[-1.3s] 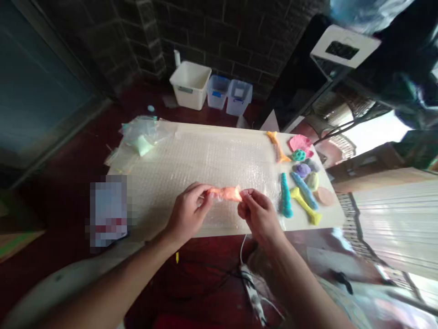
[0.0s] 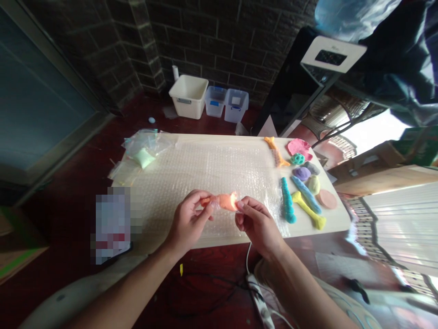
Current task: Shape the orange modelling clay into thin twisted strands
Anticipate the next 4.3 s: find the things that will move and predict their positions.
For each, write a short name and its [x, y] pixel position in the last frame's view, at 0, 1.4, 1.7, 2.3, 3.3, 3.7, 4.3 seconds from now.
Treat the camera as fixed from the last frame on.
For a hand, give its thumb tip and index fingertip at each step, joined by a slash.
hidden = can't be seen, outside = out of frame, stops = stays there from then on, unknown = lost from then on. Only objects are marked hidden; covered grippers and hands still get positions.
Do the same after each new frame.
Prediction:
orange modelling clay in clear wrapper: [224, 201] [216, 214] [216, 213] [216, 214] [223, 210] [228, 199] [227, 195]
left hand: [216, 202]/[215, 200] [226, 212]/[221, 225] [220, 202]/[220, 214] [226, 216]/[223, 221] [230, 221]/[225, 207] [216, 199]/[216, 194] [212, 191]/[217, 185]
right hand: [237, 202]/[241, 214] [229, 210]/[231, 221] [226, 211]/[227, 220] [229, 209]/[229, 225] [239, 202]/[239, 214] [240, 202]/[241, 214] [234, 207]/[234, 211]

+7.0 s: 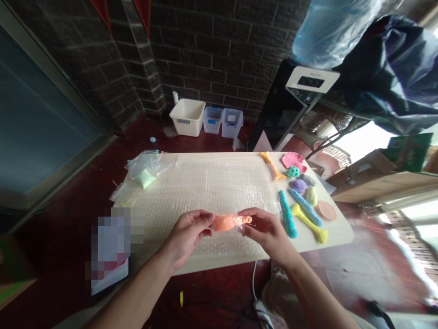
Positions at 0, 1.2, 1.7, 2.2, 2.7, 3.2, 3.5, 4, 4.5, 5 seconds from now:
orange modelling clay in clear wrapper: [229, 222] [225, 242] [238, 229] [219, 223] [215, 218] [221, 218] [228, 211] [225, 211] [220, 216] [221, 216]
left hand: [216, 216]/[214, 221] [224, 229]/[219, 239] [213, 217]/[223, 220] [226, 231]/[226, 233] [222, 220]/[224, 225] [225, 225]/[223, 222] [218, 217]/[218, 217] [216, 220]/[214, 216] [221, 222]/[217, 216] [220, 221]/[216, 220]
right hand: [241, 228]/[239, 217] [217, 248]/[223, 243] [226, 226]/[227, 230] [226, 212]/[221, 214] [230, 209]/[230, 218] [234, 207]/[236, 218] [242, 204]/[243, 215] [242, 203]/[243, 214] [235, 210]/[237, 222] [238, 209]/[239, 220]

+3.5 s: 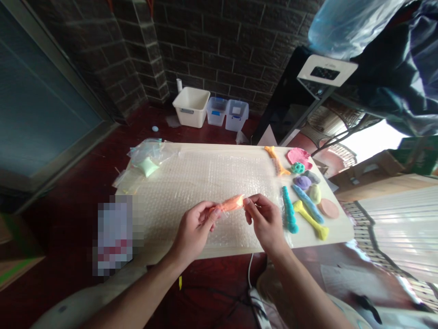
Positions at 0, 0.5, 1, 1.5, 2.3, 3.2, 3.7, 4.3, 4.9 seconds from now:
orange modelling clay in clear wrapper: [231, 204] [228, 204] [223, 209] [224, 209] [223, 218] [224, 215] [211, 203] [229, 219] [222, 214]
left hand: [221, 209]/[221, 210] [219, 213]/[217, 209] [224, 215]/[219, 208] [223, 214]/[219, 213] [228, 221]/[223, 214] [227, 216]/[222, 206] [224, 212]/[220, 214] [224, 230]/[224, 233] [226, 215]/[227, 218]
right hand: [246, 198]/[247, 209] [246, 197]/[246, 208] [239, 203]/[239, 216] [242, 203]/[241, 213] [237, 209]/[242, 228] [242, 214]/[241, 225] [223, 226]/[218, 233] [237, 214]/[233, 198] [231, 222]/[233, 204]

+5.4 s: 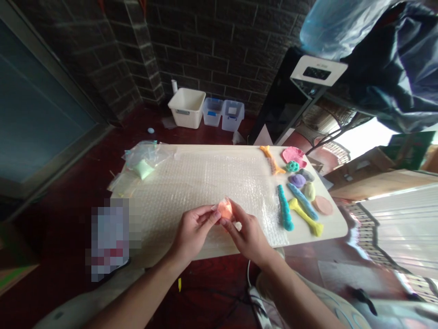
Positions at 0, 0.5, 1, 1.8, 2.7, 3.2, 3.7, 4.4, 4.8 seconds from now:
orange modelling clay in clear wrapper: [225, 210] [224, 214] [212, 223] [217, 208] [220, 220] [223, 219] [223, 216] [229, 221] [229, 218]
left hand: [222, 212]/[225, 208] [220, 210]/[225, 211] [229, 224]/[228, 225] [204, 198]/[205, 201] [212, 205]/[211, 210] [213, 208]/[213, 215] [206, 211]/[209, 212] [214, 212]/[211, 210] [213, 212]/[211, 213]
right hand: [224, 221]/[224, 200] [223, 224]/[222, 197] [219, 223]/[211, 212] [223, 218]/[226, 213] [232, 227]/[222, 221] [237, 223]/[231, 218] [236, 216]/[230, 208] [233, 232]/[231, 212] [231, 232]/[230, 212]

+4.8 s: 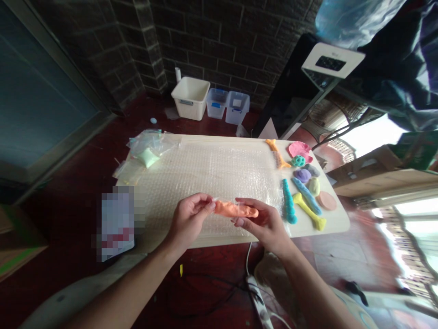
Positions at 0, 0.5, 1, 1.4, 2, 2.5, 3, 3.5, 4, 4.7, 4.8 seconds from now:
orange modelling clay in clear wrapper: [234, 209] [229, 208] [231, 210] [227, 204] [226, 209] [222, 212] [227, 207] [225, 210] [222, 211] [222, 218] [224, 221]
left hand: [218, 203]/[216, 204] [219, 201]/[217, 202] [228, 219]/[230, 203] [225, 213]/[226, 206] [222, 214]/[230, 206] [230, 216]/[229, 207] [227, 206]/[230, 202] [225, 205]/[227, 201] [229, 215]/[228, 201] [237, 221]/[240, 215] [237, 226]/[242, 227]
right hand: [236, 222]/[235, 204] [238, 203]/[231, 203] [238, 208]/[233, 199] [240, 210]/[244, 199] [225, 217]/[228, 218] [233, 209]/[234, 219] [247, 205]/[248, 194] [236, 220]/[232, 213] [233, 218]/[226, 211] [230, 239]/[225, 215] [232, 244]/[225, 222]

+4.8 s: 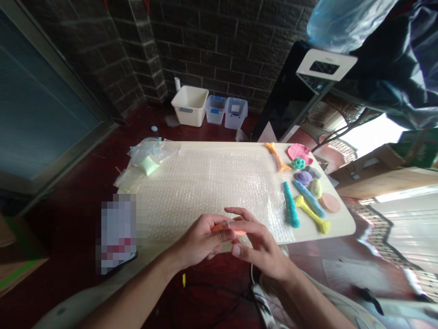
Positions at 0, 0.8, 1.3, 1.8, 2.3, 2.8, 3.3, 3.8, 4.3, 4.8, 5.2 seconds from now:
orange modelling clay in clear wrapper: [224, 228] [244, 269] [255, 284] [256, 268] [234, 218] [232, 197] [238, 198] [241, 197] [238, 196] [233, 195] [232, 193]
left hand: [238, 233]/[243, 234] [248, 287]/[246, 285] [263, 294]/[256, 284] [276, 294]/[271, 270] [240, 207]/[246, 208] [243, 200]/[241, 192] [242, 196]/[239, 191] [237, 194]/[237, 192] [229, 191]/[229, 193] [224, 190]/[222, 194] [221, 188]/[217, 190]
right hand: [233, 251]/[225, 228] [252, 322]/[238, 273] [258, 326]/[248, 296] [272, 297]/[250, 268] [241, 220]/[241, 213] [244, 195]/[243, 199] [247, 194]/[243, 200] [252, 189]/[248, 197] [250, 190]/[245, 189] [248, 192]/[243, 197] [242, 202]/[238, 194]

